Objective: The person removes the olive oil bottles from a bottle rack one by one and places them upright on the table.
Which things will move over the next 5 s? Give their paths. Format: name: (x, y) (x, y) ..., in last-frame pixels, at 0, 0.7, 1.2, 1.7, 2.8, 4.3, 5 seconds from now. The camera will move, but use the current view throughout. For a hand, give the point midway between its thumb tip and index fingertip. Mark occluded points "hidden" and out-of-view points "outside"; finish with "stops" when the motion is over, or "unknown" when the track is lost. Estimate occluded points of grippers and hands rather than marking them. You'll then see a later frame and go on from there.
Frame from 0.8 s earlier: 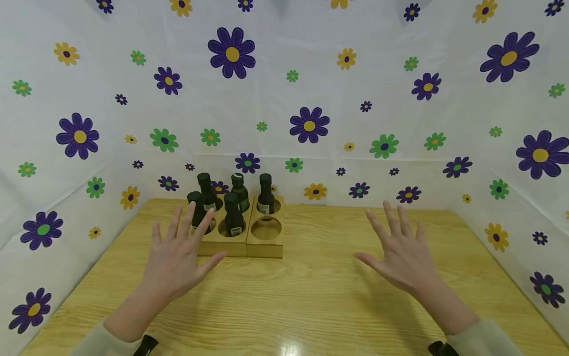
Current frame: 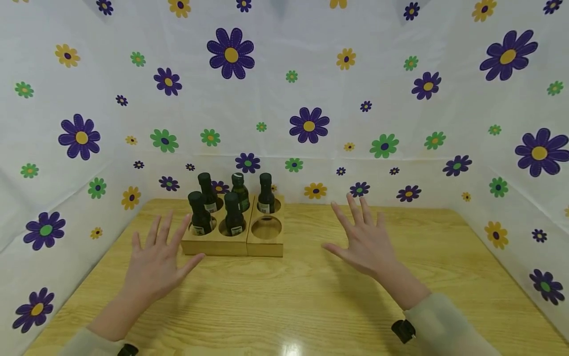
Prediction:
left hand: (202, 233) (187, 226) (189, 227) (193, 230) stops

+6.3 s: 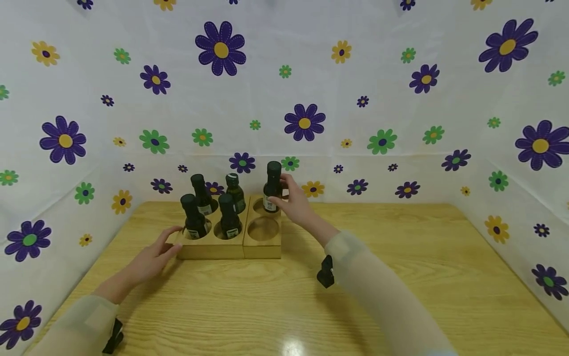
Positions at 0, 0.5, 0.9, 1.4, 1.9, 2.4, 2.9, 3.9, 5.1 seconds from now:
dark olive oil bottle with white label: (272, 188) (294, 192) (305, 200) (309, 207) stops
right hand: (274, 186) (295, 191) (305, 197) (310, 203) (310, 205) (317, 201) (320, 199) (269, 213) (235, 216)

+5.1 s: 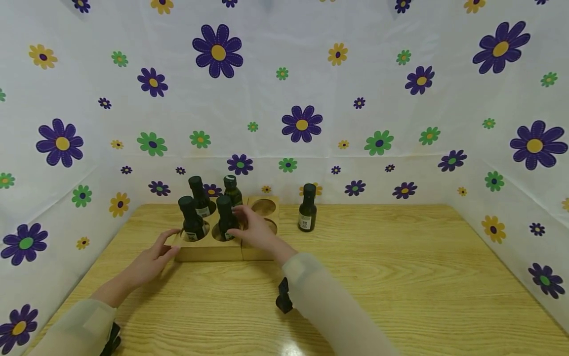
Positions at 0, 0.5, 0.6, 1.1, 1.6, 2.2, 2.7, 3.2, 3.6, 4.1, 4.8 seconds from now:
dark olive oil bottle with white label: (227, 220) (227, 219) (227, 219) (228, 220) (226, 218) (231, 212) (248, 209) (268, 213) (289, 213) (312, 216) (326, 220)
right hand: (233, 218) (232, 218) (232, 218) (233, 218) (231, 215) (235, 209) (251, 209) (271, 213) (290, 213) (313, 215) (326, 217)

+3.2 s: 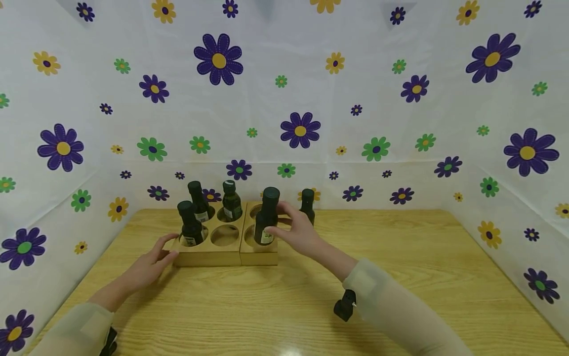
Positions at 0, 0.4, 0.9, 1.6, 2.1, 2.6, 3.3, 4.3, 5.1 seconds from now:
dark olive oil bottle with white label: (267, 218) (287, 218) (310, 220) (324, 224) (329, 218) stops
right hand: (269, 217) (289, 218) (311, 219) (324, 222) (328, 216) (329, 213) (332, 211) (297, 216) (261, 204)

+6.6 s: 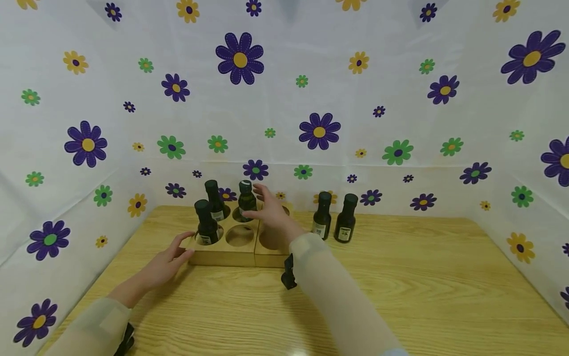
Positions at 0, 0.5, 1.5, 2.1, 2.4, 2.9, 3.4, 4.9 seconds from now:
green olive oil bottle with white-marked cap: (247, 201) (247, 201) (243, 206) (248, 203) (248, 198) (254, 195) (271, 197) (346, 224)
right hand: (252, 197) (248, 199) (245, 203) (250, 197) (253, 190) (259, 188) (275, 191) (348, 217)

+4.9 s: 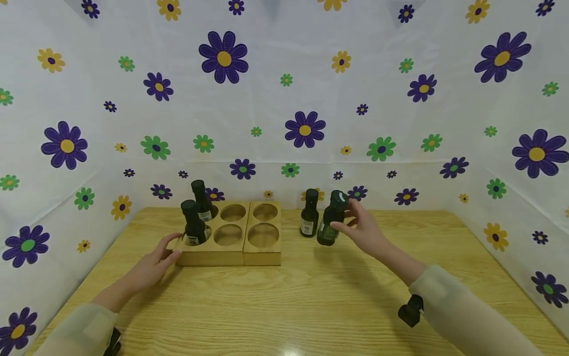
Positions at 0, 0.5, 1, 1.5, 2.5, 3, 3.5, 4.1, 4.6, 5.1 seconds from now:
green olive oil bottle with white-marked cap: (333, 220) (350, 221) (357, 219) stops
right hand: (334, 213) (351, 215) (357, 212) (357, 210) (362, 207) (342, 216) (294, 222) (253, 220) (233, 217) (208, 220)

